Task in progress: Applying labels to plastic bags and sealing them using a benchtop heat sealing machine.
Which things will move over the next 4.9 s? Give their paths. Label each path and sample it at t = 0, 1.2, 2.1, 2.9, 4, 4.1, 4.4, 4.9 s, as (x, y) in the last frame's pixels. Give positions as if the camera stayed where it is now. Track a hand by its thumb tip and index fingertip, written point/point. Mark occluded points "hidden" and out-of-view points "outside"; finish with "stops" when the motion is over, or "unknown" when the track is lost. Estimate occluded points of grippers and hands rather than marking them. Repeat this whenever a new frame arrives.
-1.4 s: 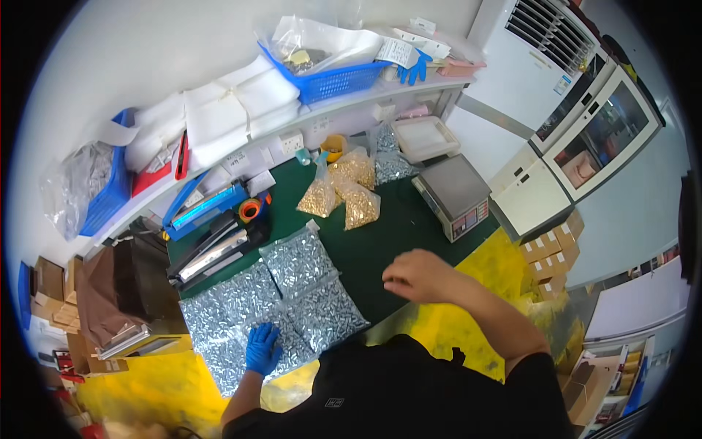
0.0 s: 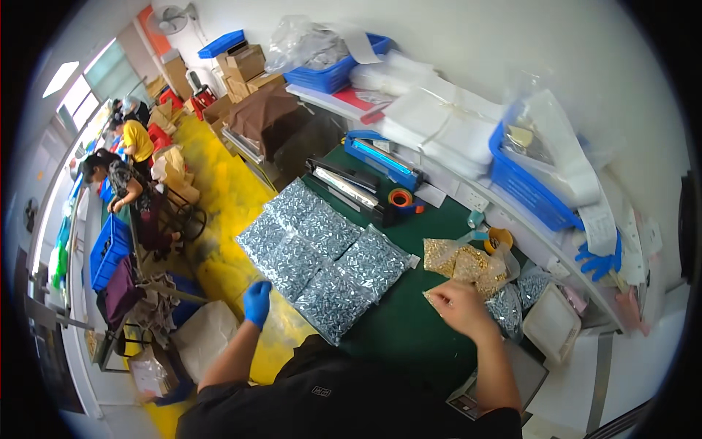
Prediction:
large clear bag of white packets: (307, 47) (338, 57) (345, 55) (315, 53) (313, 43) stops
left hand: (267, 285)/(269, 285) (345, 51)/(350, 53) (345, 46)/(346, 49) (307, 31)/(308, 31) (391, 100)/(388, 96) (392, 100)/(388, 97) (386, 99)/(386, 94) (385, 97)/(388, 96)
right hand: (435, 299)/(437, 295) (323, 290)/(328, 289) (315, 287)/(321, 288) (313, 284)/(319, 285) (355, 321)/(358, 320) (357, 322)/(360, 320) stops

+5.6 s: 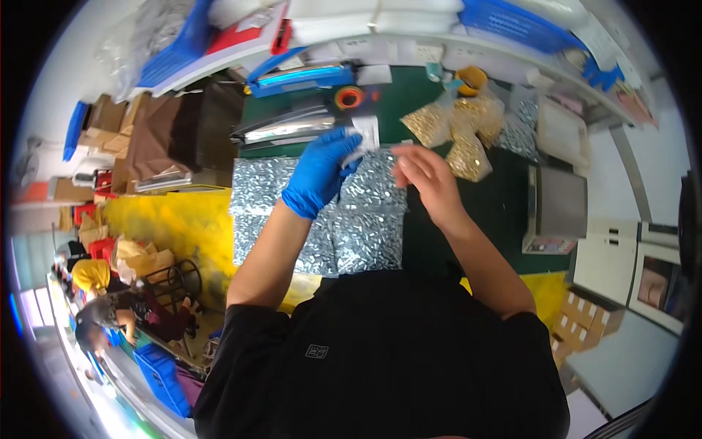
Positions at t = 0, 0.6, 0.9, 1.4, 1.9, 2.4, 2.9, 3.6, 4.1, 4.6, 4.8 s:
small white printed packet: (366, 133) (489, 140) (483, 106) (473, 114) (462, 121) stops
small white printed packet: (363, 137) (373, 202) (376, 206) (407, 176) (517, 110) hidden hidden hidden hidden hidden hidden
small white printed packet: (355, 150) (370, 209) (373, 213) (397, 196) (398, 201) (422, 175) (439, 135) (436, 116) stops
left hand: (356, 136)/(360, 133) (372, 200)/(374, 197) (373, 206)/(376, 202) (401, 181)/(403, 180) (396, 200)/(398, 185) (421, 173)/(423, 166) (437, 144)/(433, 127) (404, 118)/(404, 119) (246, 32)/(239, 29) (255, 11)/(250, 12) (264, 23)/(258, 22)
right hand: (401, 166)/(393, 160) (492, 138)/(494, 138) (489, 113)/(492, 113) (410, 179)/(411, 177) (517, 108)/(516, 105) (455, 125)/(461, 128) (458, 133)/(462, 136) (460, 134)/(464, 135) (478, 161)/(481, 159) (491, 181)/(494, 181) (492, 179)/(494, 180)

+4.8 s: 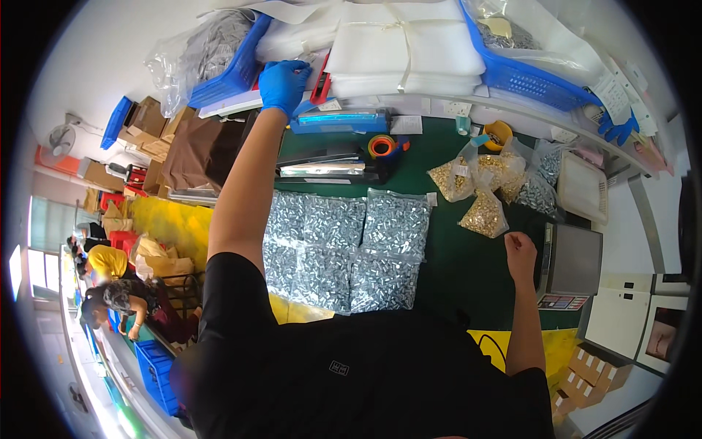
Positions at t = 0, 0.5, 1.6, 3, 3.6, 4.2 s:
clear bag of brass parts: (484, 214) (484, 214) (488, 219) (476, 231) stops
small white printed packet: (306, 63) (382, 98) (479, 213) (470, 242) stops
left hand: (309, 66)/(303, 64) (360, 83)/(374, 91) (483, 201)/(482, 204) (449, 235)/(459, 229) (304, 58)/(299, 58) (313, 57)/(302, 61)
right hand: (508, 236)/(510, 237) (507, 229)/(508, 228) (506, 215)/(510, 218) (501, 233)/(500, 234) stops

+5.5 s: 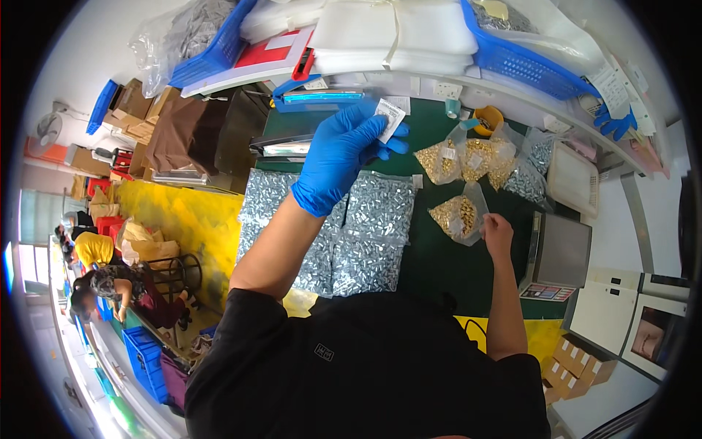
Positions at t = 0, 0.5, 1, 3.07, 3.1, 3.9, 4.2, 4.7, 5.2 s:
large clear bag of white packets: (181, 38) (181, 38) (181, 38) (181, 38) (181, 38) (181, 38) (181, 38) (184, 37) (209, 28)
small white printed packet: (388, 119) (417, 158) (425, 196) hidden hidden hidden hidden hidden hidden
left hand: (381, 116)/(394, 115) (411, 155)/(418, 141) (421, 193)/(430, 177) (422, 260)/(428, 254) (420, 262)/(427, 255) (316, 218)/(326, 220) (275, 165)/(282, 156) (145, 53)/(152, 44) (160, 31)/(165, 25)
right hand: (487, 216)/(484, 217) (487, 209)/(490, 208) (447, 205)/(440, 202) (601, 246)/(601, 242) (597, 245)/(599, 241) (457, 250)/(460, 249) (455, 256)/(457, 254) (477, 275)/(479, 272) (482, 294)/(486, 290)

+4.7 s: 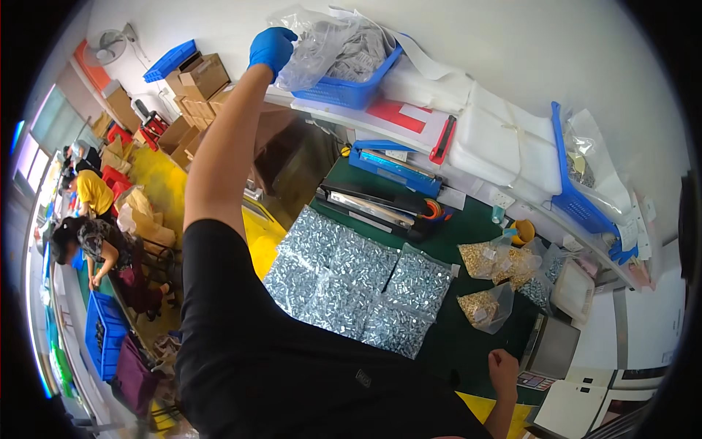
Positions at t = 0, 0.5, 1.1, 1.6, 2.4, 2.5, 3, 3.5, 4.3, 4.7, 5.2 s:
clear bag of brass parts: (479, 258) (479, 258) (479, 258) (479, 258) (479, 258) (479, 258) (479, 258) (479, 258) (479, 258) (498, 254) (495, 256)
small white printed packet: hidden hidden hidden hidden (478, 322) (479, 321) (497, 314) (493, 310) stops
small white printed packet: hidden hidden hidden hidden (463, 336) (466, 336) (456, 320) (459, 320) (476, 284) (494, 256) (507, 280)
left hand: (284, 37)/(293, 33) (283, 24)/(289, 22) (295, 26)/(302, 25) (254, 14)/(253, 16) (479, 326)/(473, 329) (481, 327)/(476, 331) (460, 319)/(464, 313) (463, 313)/(458, 317) (474, 283)/(470, 286) (499, 257)/(507, 251) (493, 276)/(504, 263)
right hand: (492, 356)/(494, 354) (493, 371)/(496, 369) (492, 374)/(493, 372) (494, 369)/(494, 368) (484, 327)/(476, 327) (484, 325)/(476, 326) (504, 317)/(496, 317) (498, 313)/(499, 313) (502, 323)/(502, 318) (505, 320)/(505, 316) (509, 283)/(504, 285)

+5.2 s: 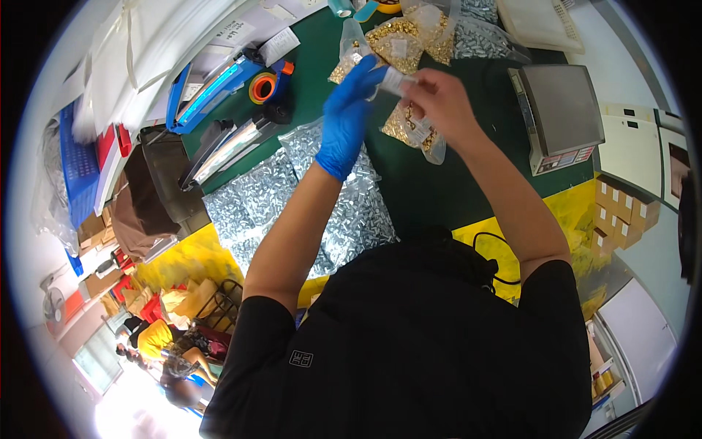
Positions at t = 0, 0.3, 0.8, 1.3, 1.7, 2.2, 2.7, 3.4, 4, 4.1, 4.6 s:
small white printed packet: (396, 81) (405, 27) (392, 38) stops
small white printed packet: (347, 109) (347, 109) (351, 105) (356, 110) (355, 128) (362, 129) (376, 112) (430, 17) hidden hidden hidden
left hand: (366, 98)/(368, 66) (335, 109)/(339, 100) (355, 112)/(345, 104) (351, 112)/(352, 105) (337, 126)/(348, 122) (336, 130)/(353, 128) (328, 133)/(355, 127) (316, 189)/(329, 182) (398, 154)/(408, 121) (402, 132)/(414, 108) (383, 135)/(385, 127)
right hand: (402, 83)/(402, 86) (414, 31)/(419, 34) (447, 67)/(443, 61) (412, 91)/(407, 87) (375, 113)/(375, 123) (387, 110)/(378, 123) (393, 108)/(391, 114) (455, 27)/(452, 21) (444, 113)/(442, 106) (446, 114)/(443, 107) (452, 122)/(446, 116)

